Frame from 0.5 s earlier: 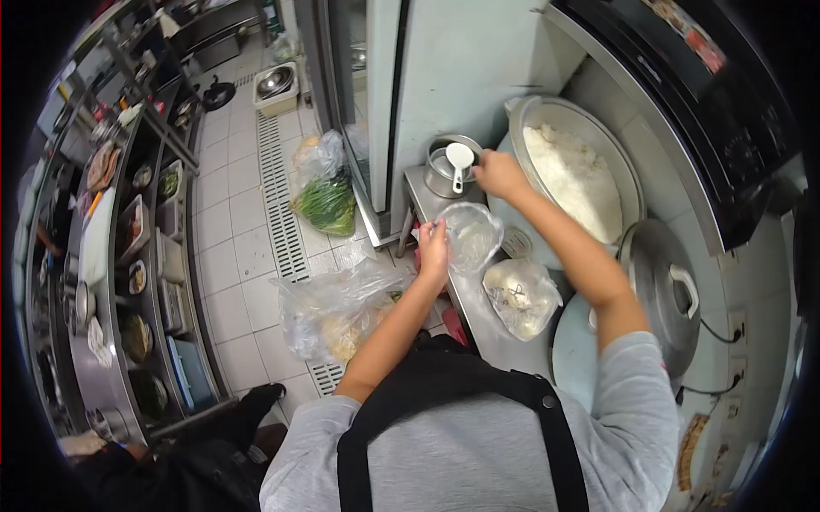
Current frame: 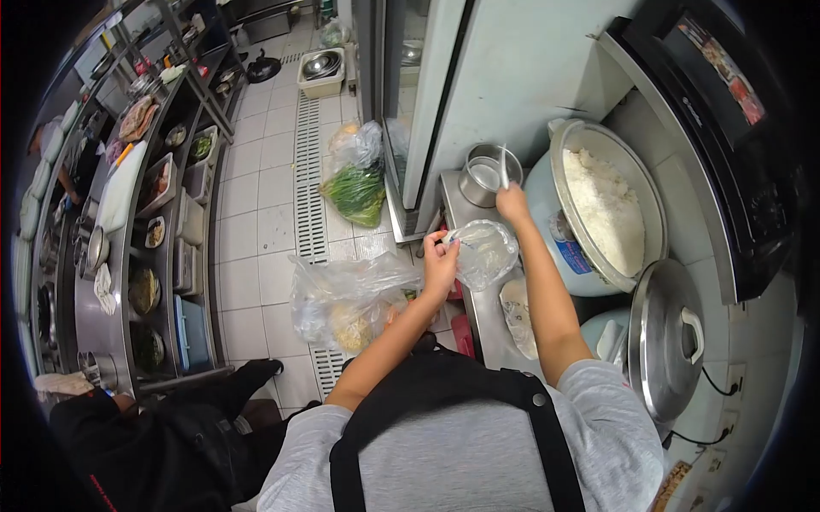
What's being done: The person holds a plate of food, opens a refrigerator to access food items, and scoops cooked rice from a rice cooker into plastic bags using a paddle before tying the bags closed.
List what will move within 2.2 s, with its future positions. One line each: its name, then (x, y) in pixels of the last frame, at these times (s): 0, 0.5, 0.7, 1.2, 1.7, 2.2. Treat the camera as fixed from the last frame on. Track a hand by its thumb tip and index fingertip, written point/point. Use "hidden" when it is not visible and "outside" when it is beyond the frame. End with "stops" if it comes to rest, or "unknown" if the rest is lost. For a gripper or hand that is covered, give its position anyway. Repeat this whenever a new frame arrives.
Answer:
white plastic rice paddle: (504, 169) (602, 154) (608, 172) (592, 176) (581, 216) (601, 224)
clear open plastic bag: (486, 252) (490, 249) (491, 247) (490, 248) (538, 224) (519, 228)
left hand: (458, 237)/(447, 230) (478, 232)/(459, 220) (473, 228)/(455, 215) (476, 235)/(458, 218) (533, 184)/(523, 167) (497, 199)/(487, 191)
right hand: (502, 186)/(505, 189) (614, 176)/(614, 175) (622, 188)/(622, 181) (604, 184)/(607, 189) (584, 222)/(586, 223) (611, 228)/(616, 236)

